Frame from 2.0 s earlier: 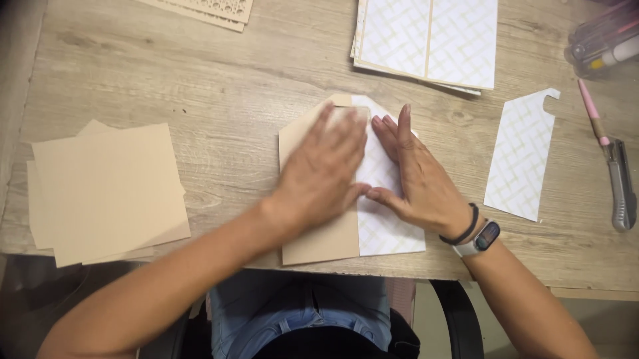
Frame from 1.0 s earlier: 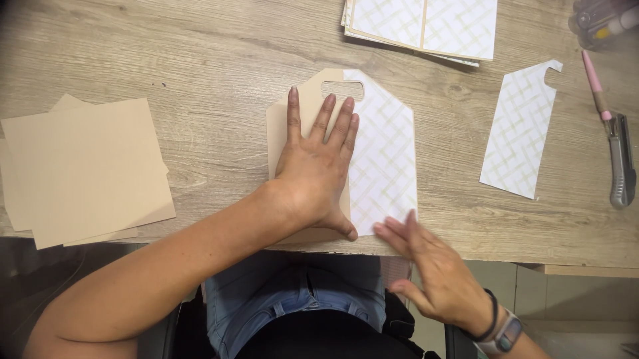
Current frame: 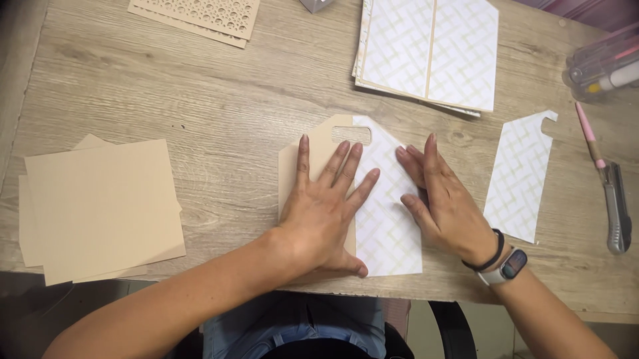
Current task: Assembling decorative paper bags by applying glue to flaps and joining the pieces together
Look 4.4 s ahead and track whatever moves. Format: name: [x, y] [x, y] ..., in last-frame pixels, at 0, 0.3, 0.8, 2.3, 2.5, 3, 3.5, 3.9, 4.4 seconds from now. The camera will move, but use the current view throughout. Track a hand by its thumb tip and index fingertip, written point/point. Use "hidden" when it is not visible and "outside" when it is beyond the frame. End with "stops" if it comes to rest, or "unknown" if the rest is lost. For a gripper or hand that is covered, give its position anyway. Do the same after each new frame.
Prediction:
white patterned paper half-panel: [519, 177] [519, 177] [519, 177] [485, 217] [480, 266] [416, 160] [343, 131] [352, 139] [359, 146]
white glue bottle with yellow tip: [616, 78] [616, 78] [616, 78] [616, 78] [616, 78] [616, 78] [624, 75] [601, 97] [485, 145]
left hand: [367, 276]/[379, 170] [365, 277]/[378, 171] [366, 276]/[379, 169] [463, 282]/[473, 220] [428, 321]/[458, 275] [441, 198]/[423, 138] [307, 99]/[396, 112] [326, 118]/[401, 122] [329, 146]/[409, 133]
right hand: [401, 197]/[430, 138] [375, 173]/[392, 110] [389, 155]/[404, 84] [468, 256]/[564, 224] [473, 311]/[551, 301] [412, 264]/[523, 278] [614, 56]/[632, 80] [609, 90]/[596, 87] [482, 137]/[491, 134]

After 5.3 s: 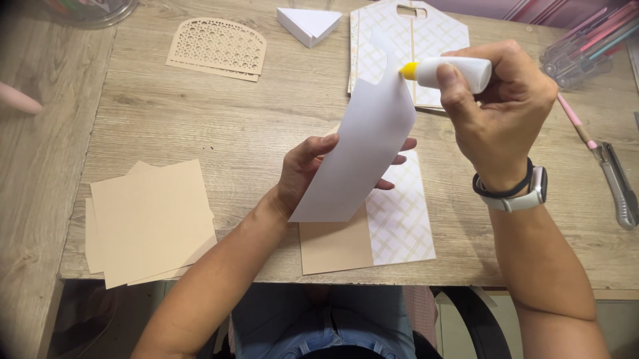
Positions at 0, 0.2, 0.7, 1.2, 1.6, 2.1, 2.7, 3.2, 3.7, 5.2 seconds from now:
white glue bottle with yellow tip: [449, 74] [448, 59] [437, 34] [444, 45] [435, 41] [439, 30] [435, 69] [410, 75] [437, 59] [393, 97]
left hand: [336, 137]/[399, 131] [337, 139]/[400, 131] [340, 138]/[399, 132] [339, 138]/[397, 129] [341, 139]/[397, 128] [340, 140]/[398, 131] [337, 136]/[397, 129] [338, 133]/[397, 129] [335, 136]/[397, 129] [332, 123]/[391, 126]
right hand: [445, 63]/[452, 65] [443, 48]/[452, 50] [430, 19]/[438, 26] [437, 33]/[449, 41] [426, 28]/[437, 33] [426, 18]/[439, 23] [423, 56]/[435, 62] [398, 65]/[406, 64] [426, 44]/[438, 50] [380, 94]/[393, 86]

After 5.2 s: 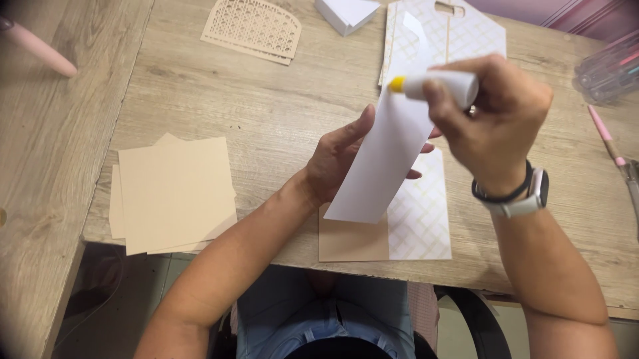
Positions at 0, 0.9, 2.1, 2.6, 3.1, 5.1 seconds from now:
white patterned paper half-panel: [386, 135] [379, 117] [367, 119] [374, 113] [382, 111] [373, 84]
white glue bottle with yellow tip: [435, 87] [368, 184] [403, 211] [428, 179] [454, 137] [609, 86]
left hand: [371, 107]/[427, 117] [361, 92]/[416, 105] [339, 83]/[403, 90] [343, 84]/[410, 88] [353, 87]/[418, 85] [392, 126]/[338, 24]
right hand: [426, 82]/[439, 75] [371, 183]/[380, 169] [401, 210]/[410, 202] [415, 177]/[427, 170] [437, 136]/[448, 131] [615, 51]/[630, 68]

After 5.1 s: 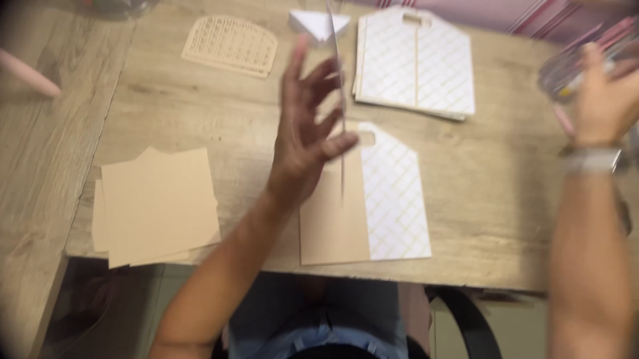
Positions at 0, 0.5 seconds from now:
white patterned paper half-panel: [338, 95] [352, 106]
left hand: [358, 134]/[303, 40] [419, 159]/[255, 53]
right hand: [582, 52]/[597, 67] [419, 156]/[427, 168]

